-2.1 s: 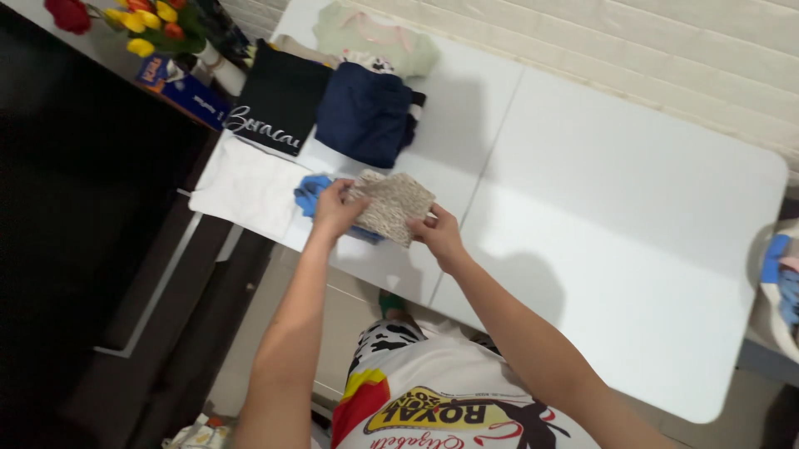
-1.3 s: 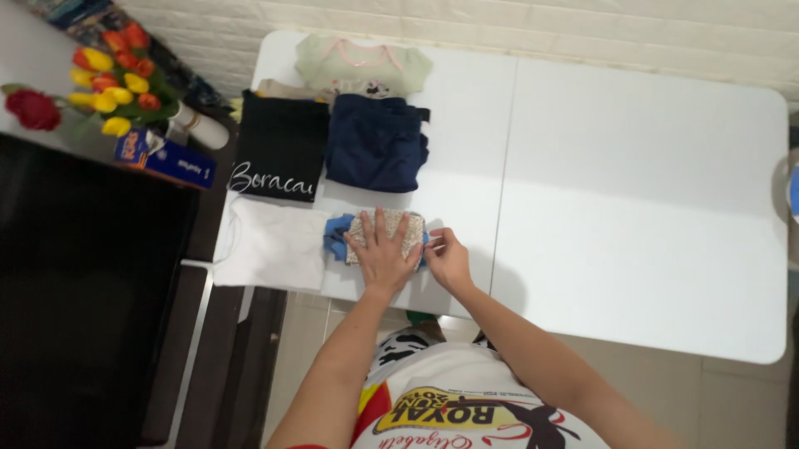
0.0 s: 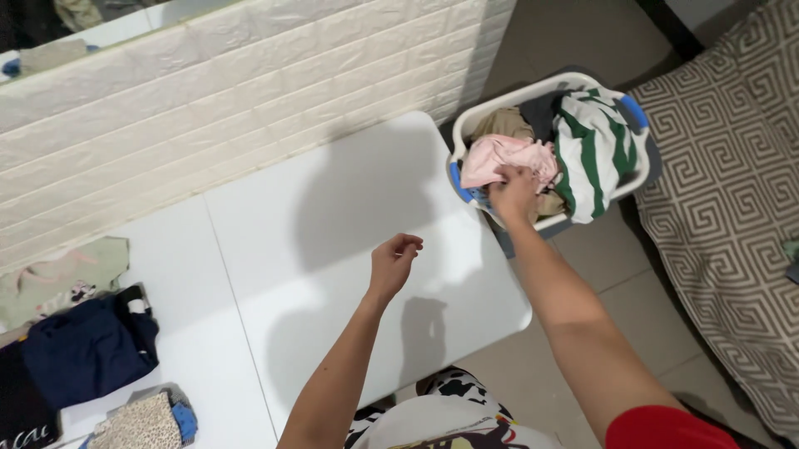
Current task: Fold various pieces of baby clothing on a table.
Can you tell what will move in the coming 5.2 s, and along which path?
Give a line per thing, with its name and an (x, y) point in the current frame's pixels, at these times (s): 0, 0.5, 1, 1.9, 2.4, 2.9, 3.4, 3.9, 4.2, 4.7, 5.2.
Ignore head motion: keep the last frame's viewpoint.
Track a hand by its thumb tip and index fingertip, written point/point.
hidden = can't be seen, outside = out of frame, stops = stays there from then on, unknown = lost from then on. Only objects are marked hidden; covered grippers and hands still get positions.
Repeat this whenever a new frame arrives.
pink polka-dot baby onesie: (506, 158) (459, 168) (343, 292) (345, 310) (334, 315) (339, 307) (366, 316) (329, 275) (326, 317) (377, 308) (382, 303)
left hand: (412, 244)/(421, 241) (421, 213)/(417, 197) (349, 263)/(344, 248) (318, 297)/(333, 290) (304, 308)/(307, 297) (324, 307)/(323, 290) (335, 281)/(345, 284) (323, 334)/(316, 299) (317, 272)/(306, 278) (321, 289)/(326, 293) (304, 275)/(310, 274)
right hand: (491, 185)/(497, 169) (477, 153)/(474, 155) (345, 247)/(346, 245) (359, 290)/(357, 285) (332, 311)/(328, 302) (356, 301)/(332, 297) (357, 377)/(348, 367) (351, 327)/(348, 316) (350, 292)/(343, 289) (385, 267)/(363, 276) (367, 291)/(356, 280)

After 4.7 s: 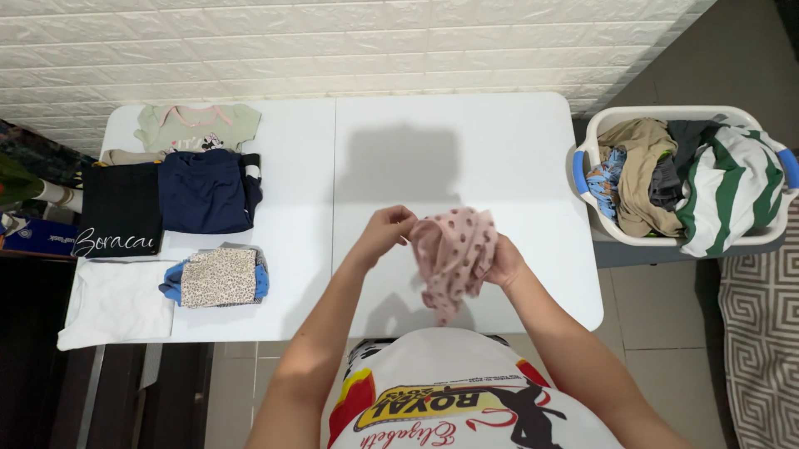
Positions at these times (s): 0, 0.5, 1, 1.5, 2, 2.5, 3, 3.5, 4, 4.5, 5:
pink polka-dot baby onesie: (454, 256) (469, 251) (456, 229) (461, 223) (462, 226) (443, 239) (447, 228) (455, 243) (458, 245) (441, 253) (449, 287)
left hand: (414, 216)/(415, 222) (416, 193)/(416, 197) (419, 205)/(429, 200) (395, 199)/(419, 183) (399, 193)/(428, 182) (373, 186)/(409, 172) (392, 172)/(427, 185) (411, 205)/(430, 206) (387, 181)/(415, 196) (378, 233)/(368, 233) (366, 254)/(364, 252)
right hand: (477, 223)/(450, 223) (457, 236)/(446, 223) (451, 240)/(450, 219) (462, 250)/(460, 229) (485, 273)/(482, 252) (482, 281)/(478, 259) (480, 286)/(477, 263) (480, 289)/(477, 266) (446, 279)/(445, 254) (446, 291)/(446, 264) (506, 328)/(499, 334)

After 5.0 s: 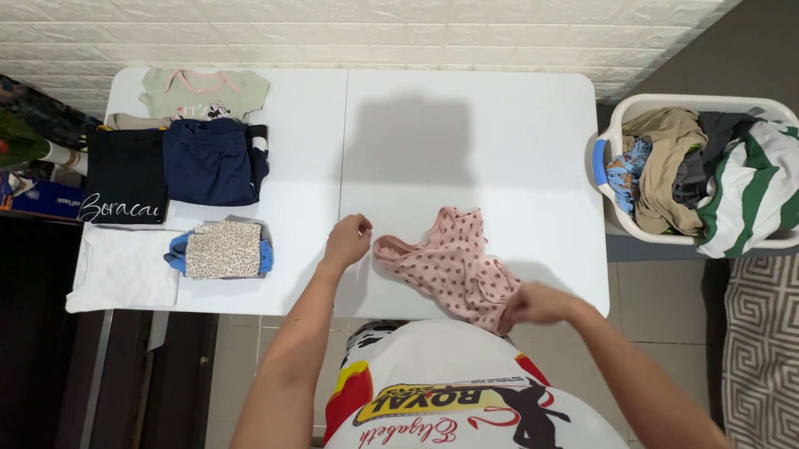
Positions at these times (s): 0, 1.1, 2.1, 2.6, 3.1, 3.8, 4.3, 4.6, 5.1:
pink polka-dot baby onesie: (457, 271) (425, 152) (430, 205) (426, 202) stops
left hand: (373, 234)/(371, 231) (365, 158)/(364, 148) (355, 151)/(354, 149) (393, 237)/(388, 227) (389, 251)/(385, 247) (374, 182)/(377, 174) (385, 179)/(385, 174) (388, 181)/(383, 177) (379, 175)/(374, 174)
right hand: (512, 315)/(505, 320) (504, 148)/(500, 137) (491, 142)/(492, 130) (480, 233)/(479, 212) (492, 229)/(491, 221) (410, 211)/(403, 191) (393, 195)/(397, 164) (391, 191)/(396, 162) (398, 188)/(398, 168)

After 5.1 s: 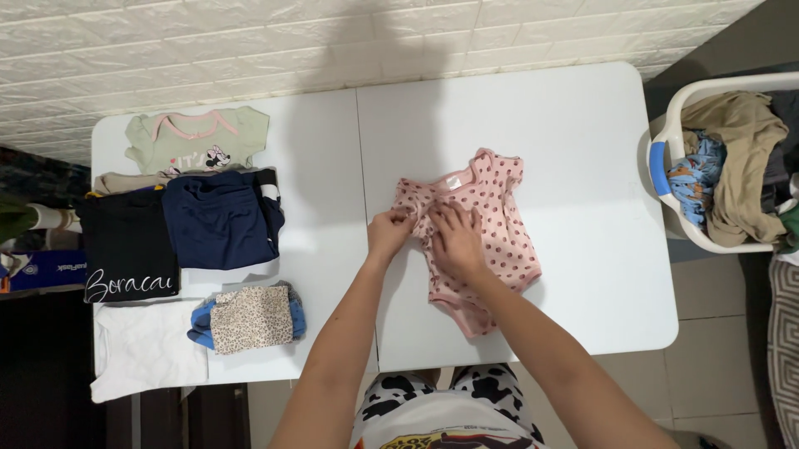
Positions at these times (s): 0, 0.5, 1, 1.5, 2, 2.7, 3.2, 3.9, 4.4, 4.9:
pink polka-dot baby onesie: (474, 239) (469, 238) (469, 222) (474, 222) (464, 222) (472, 228) (470, 235) (476, 240) (479, 245) (470, 235)
left hand: (416, 220)/(408, 216) (401, 209)/(393, 203) (396, 194)/(383, 168) (416, 202)/(420, 187) (436, 223)/(409, 195) (420, 266)/(416, 266) (483, 314)/(475, 315) (471, 333)/(472, 320) (436, 303)/(443, 293) (433, 278)/(435, 273)
right hand: (439, 233)/(437, 210) (507, 170)/(522, 172) (526, 150)/(532, 150) (529, 177)/(529, 169) (496, 212)/(506, 179) (533, 242)/(538, 238) (520, 318)/(508, 303) (533, 325)/(516, 312) (537, 290)/(525, 279) (523, 254)/(515, 251)

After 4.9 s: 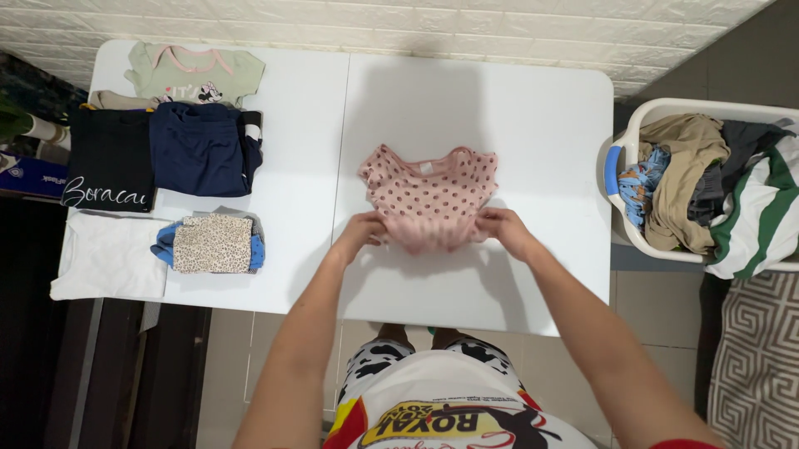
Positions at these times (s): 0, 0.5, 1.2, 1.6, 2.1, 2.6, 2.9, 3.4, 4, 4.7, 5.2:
pink polka-dot baby onesie: (429, 203) (432, 197) (434, 230) (436, 227) (429, 219) (426, 221) (430, 224) (433, 247) (437, 231) (438, 191) (434, 211)
left hand: (389, 237)/(392, 234) (385, 216)/(385, 220) (402, 242)/(389, 241) (423, 211)/(417, 210) (423, 233)/(416, 202) (415, 226)/(405, 195) (416, 202)/(408, 192) (397, 298)/(403, 292) (382, 167)/(375, 165) (359, 251)/(364, 248) (405, 150)/(401, 142)
right hand: (475, 229)/(469, 227) (482, 217)/(481, 215) (462, 239)/(473, 227) (454, 213)/(457, 209) (431, 229)/(431, 198) (440, 226)/(439, 197) (443, 211)/(445, 201) (502, 232)/(512, 225) (490, 179)/(499, 174) (490, 254)/(482, 250) (481, 154)/(484, 146)

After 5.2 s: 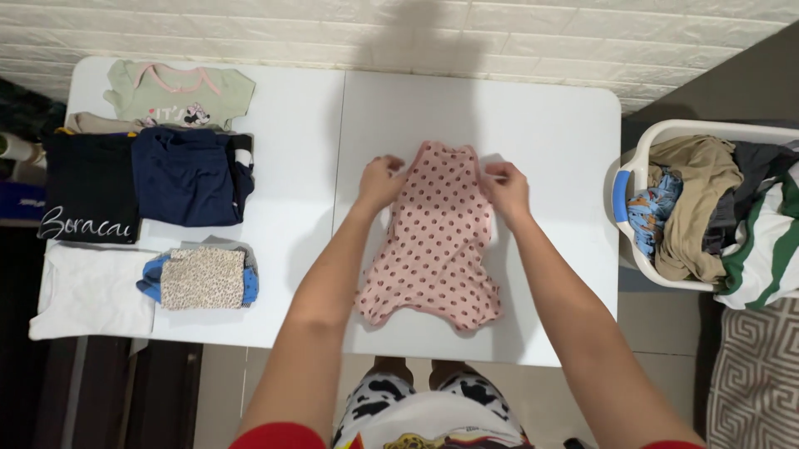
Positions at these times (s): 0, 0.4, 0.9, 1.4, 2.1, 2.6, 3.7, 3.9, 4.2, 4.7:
pink polka-dot baby onesie: (436, 239) (434, 248) (433, 264) (438, 246) (441, 232) (444, 227) (440, 230) (444, 231) (433, 224) (439, 229)
left hand: (405, 176)/(401, 167) (426, 165)/(426, 160) (409, 229)/(404, 228) (402, 190)/(401, 183) (404, 173)/(408, 163) (434, 190)/(427, 188) (424, 216)/(421, 216) (417, 194)/(417, 180) (409, 196)/(409, 168) (400, 179)/(403, 170)
right hand: (484, 181)/(487, 172) (462, 178)/(467, 160) (458, 247)/(462, 239) (486, 200)/(480, 199) (497, 190)/(494, 183) (487, 208)/(484, 199) (466, 239)/(465, 223) (472, 213)/(473, 191) (462, 207)/(462, 184) (489, 194)/(495, 189)

